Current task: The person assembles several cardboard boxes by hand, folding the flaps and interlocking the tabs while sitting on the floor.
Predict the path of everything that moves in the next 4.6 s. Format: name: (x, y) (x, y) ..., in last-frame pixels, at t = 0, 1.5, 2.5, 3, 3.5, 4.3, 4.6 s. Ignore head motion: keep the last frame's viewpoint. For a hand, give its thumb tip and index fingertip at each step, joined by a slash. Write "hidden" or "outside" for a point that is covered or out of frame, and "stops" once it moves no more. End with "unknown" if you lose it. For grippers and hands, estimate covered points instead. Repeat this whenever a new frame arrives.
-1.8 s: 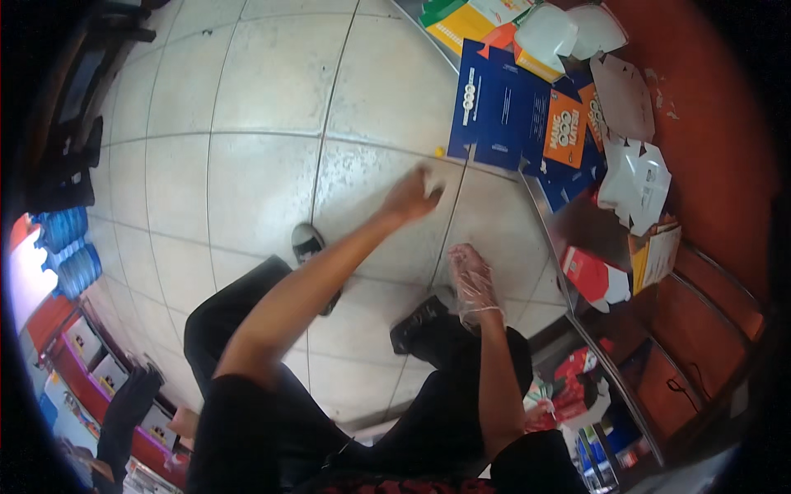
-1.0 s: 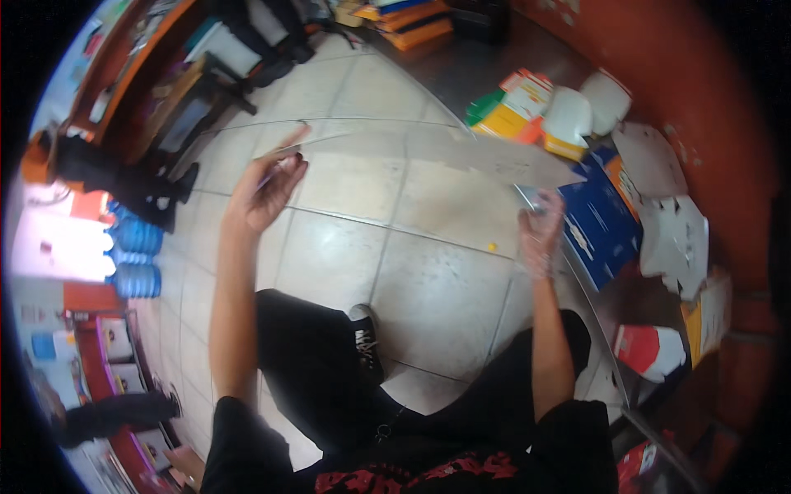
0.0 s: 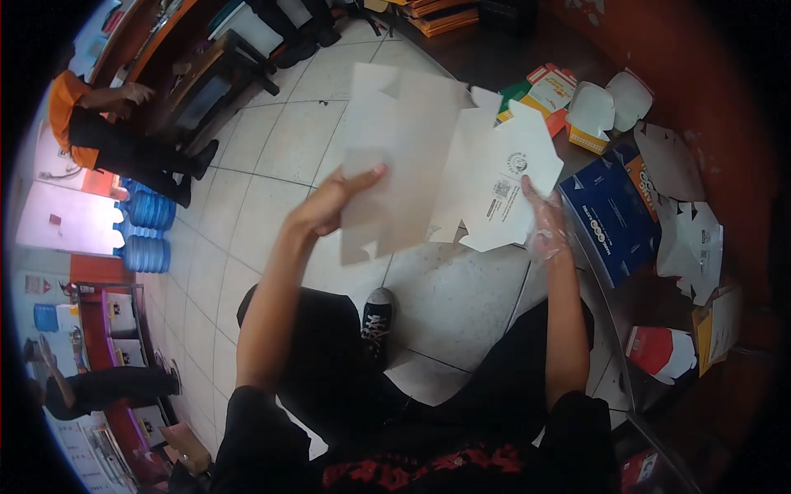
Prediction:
blue and white cardboard box blank: (447, 164) (454, 182) (537, 230) (552, 292) (555, 289) (576, 299) (577, 295)
left hand: (387, 165)/(388, 168) (409, 179)/(414, 162) (474, 224)/(492, 229) (478, 327)/(496, 328) (502, 312)/(501, 303) (521, 318)/(531, 307) (525, 312)/(536, 303)
right hand: (525, 175)/(527, 172) (449, 250)/(424, 224) (573, 269)/(563, 253) (522, 333)/(528, 319) (527, 314)/(529, 303) (539, 318)/(538, 308) (539, 317)/(543, 309)

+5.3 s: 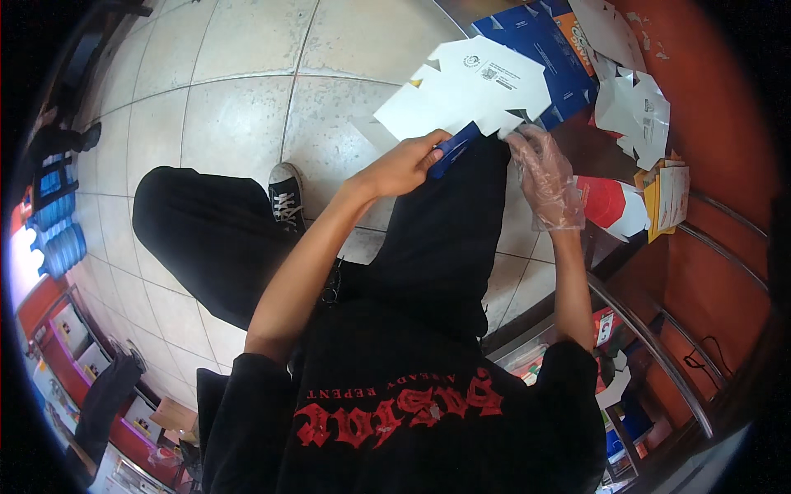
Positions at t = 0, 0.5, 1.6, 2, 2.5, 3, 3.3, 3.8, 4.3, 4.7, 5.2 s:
blue and white cardboard box blank: (455, 96) (490, 108) (469, 98) (462, 100) (461, 101) (478, 100) (487, 96) (463, 99) (453, 100) (451, 99) (445, 104)
left hand: (444, 156)/(457, 146) (458, 157)/(463, 153) (481, 152)/(481, 142) (482, 155)/(485, 148) (483, 151)/(481, 142) (479, 146)/(473, 141) (476, 143)/(471, 134) (473, 138)/(476, 134) (471, 134)/(475, 135) (473, 140)/(480, 138) (474, 155)/(481, 140)
right hand: (523, 161)/(509, 133) (547, 175)/(528, 155) (511, 146)/(494, 129) (507, 145)/(488, 131) (504, 149)/(480, 134) (530, 129)/(526, 118) (520, 135)/(511, 126) (502, 139)/(486, 122) (498, 128)/(474, 116) (500, 136)/(477, 126) (499, 142)/(476, 135)

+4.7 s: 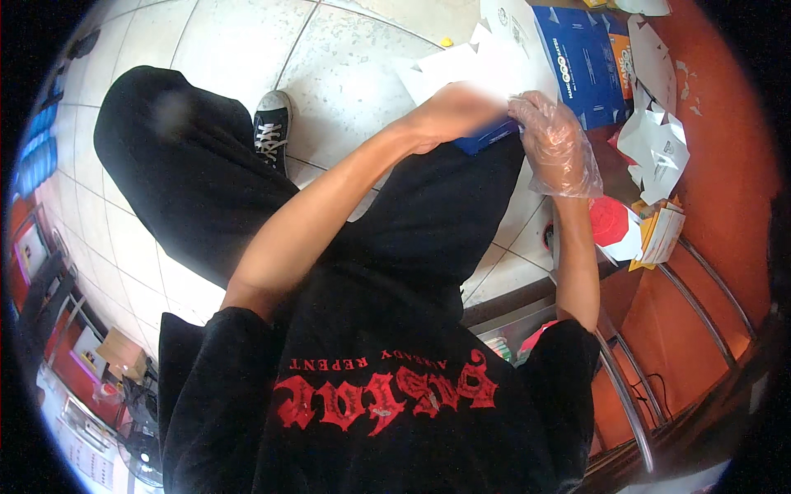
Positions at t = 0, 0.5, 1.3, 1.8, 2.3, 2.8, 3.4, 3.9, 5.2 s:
blue and white cardboard box blank: (492, 68) (484, 71) (499, 72) (468, 65) (486, 87) (506, 86) (509, 78) (508, 75) (484, 67)
left hand: (501, 117)/(508, 118) (498, 133)/(508, 119) (425, 112)/(455, 85) (459, 161)/(461, 148) (447, 150)/(487, 148) (473, 150)/(491, 145) (506, 128)/(518, 115) (517, 124)/(520, 113) (518, 119)/(520, 112)
right hand: (531, 122)/(512, 105) (528, 128)/(509, 113) (503, 145)/(496, 125) (530, 176)/(521, 132) (536, 166)/(523, 155) (531, 183)/(522, 168) (536, 180)/(541, 161) (546, 170)/(543, 160) (530, 131)/(531, 116)

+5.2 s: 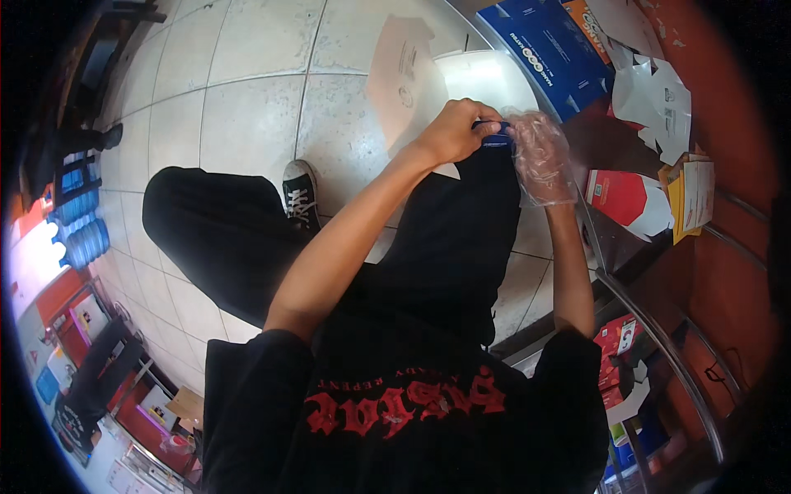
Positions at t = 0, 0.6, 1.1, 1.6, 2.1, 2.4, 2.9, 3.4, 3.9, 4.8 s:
blue and white cardboard box blank: (452, 90) (459, 84) (461, 78) (477, 72) (475, 75) (502, 76) (641, 115) (642, 128) stops
left hand: (500, 126)/(501, 119) (437, 148)/(451, 135) (453, 130)/(451, 130) (471, 134)/(481, 131) (460, 169)/(482, 120) (469, 170)/(508, 138) (512, 48)/(485, 52) (522, 64)/(496, 59) (509, 66)/(491, 67) (502, 51)/(488, 58)
right hand: (517, 134)/(511, 119) (515, 144)/(506, 127) (492, 140)/(491, 133) (499, 136)/(497, 122) (491, 134)/(491, 128) (491, 150)/(495, 132) (615, 117)/(623, 128) (604, 106)/(611, 115) (611, 108)/(638, 115) (580, 160)/(598, 148)

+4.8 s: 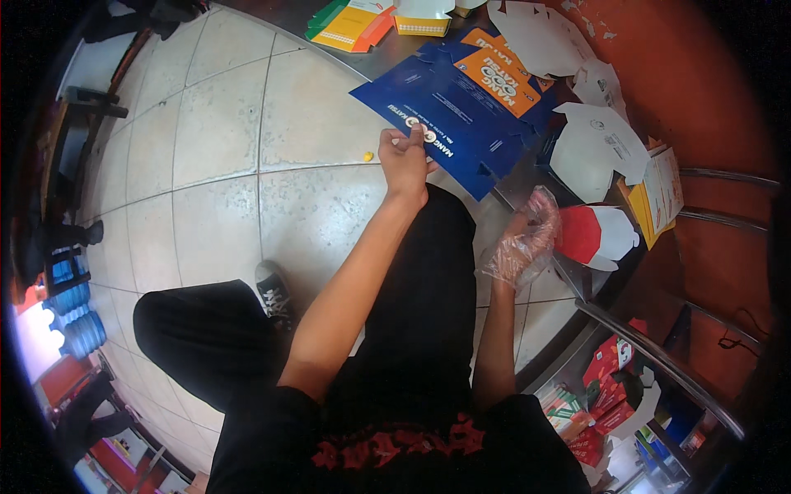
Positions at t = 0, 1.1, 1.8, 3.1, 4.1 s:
blue and white cardboard box blank: (460, 109) (341, 35) (214, 59) (242, 154) (137, 251)
blue and white cardboard box blank: hidden (423, 118) (419, 107) (445, 104) (445, 104)
left hand: (422, 122)/(411, 133) (249, 118)/(272, 114) (166, 166)/(182, 151) (183, 212)/(180, 207) (174, 191)/(145, 177)
right hand: (524, 210)/(540, 193) (501, 89)/(546, 58) (467, 112)/(483, 89) (359, 99)/(369, 91) (212, 319)/(180, 300)

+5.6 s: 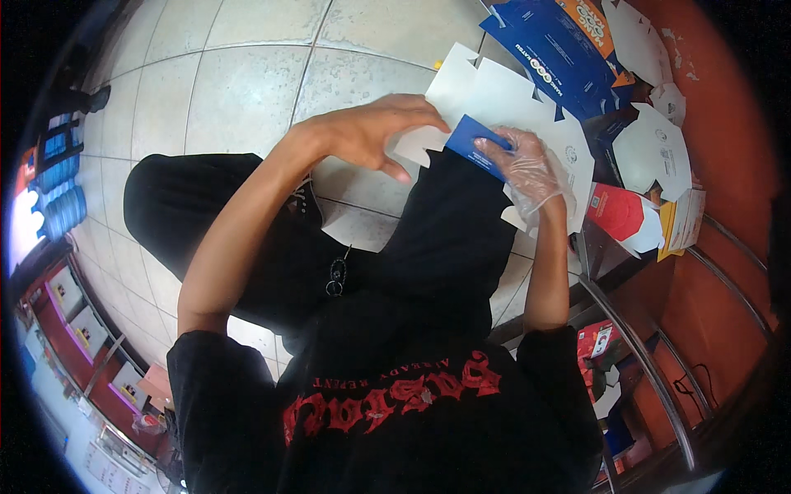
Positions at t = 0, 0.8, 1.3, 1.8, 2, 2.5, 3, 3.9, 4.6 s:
blue and white cardboard box blank: (504, 123) (514, 136) (517, 135) (509, 124) (508, 124) (523, 114) (494, 96) (483, 92) (481, 89)
left hand: (418, 152)/(444, 130) (452, 142)/(462, 129) (446, 144)/(451, 139) (448, 149)/(451, 146) (460, 151)/(463, 147) (489, 166)/(493, 164) (497, 165)/(503, 160) (483, 166)/(485, 155) (481, 180)/(483, 167)
right hand: (477, 145)/(488, 136) (481, 158)/(478, 150) (483, 162)/(477, 147) (495, 181)/(499, 146) (542, 206)/(535, 168) (542, 180)/(532, 159) (529, 160)/(516, 147) (520, 153)/(504, 137) (515, 164)/(499, 148)

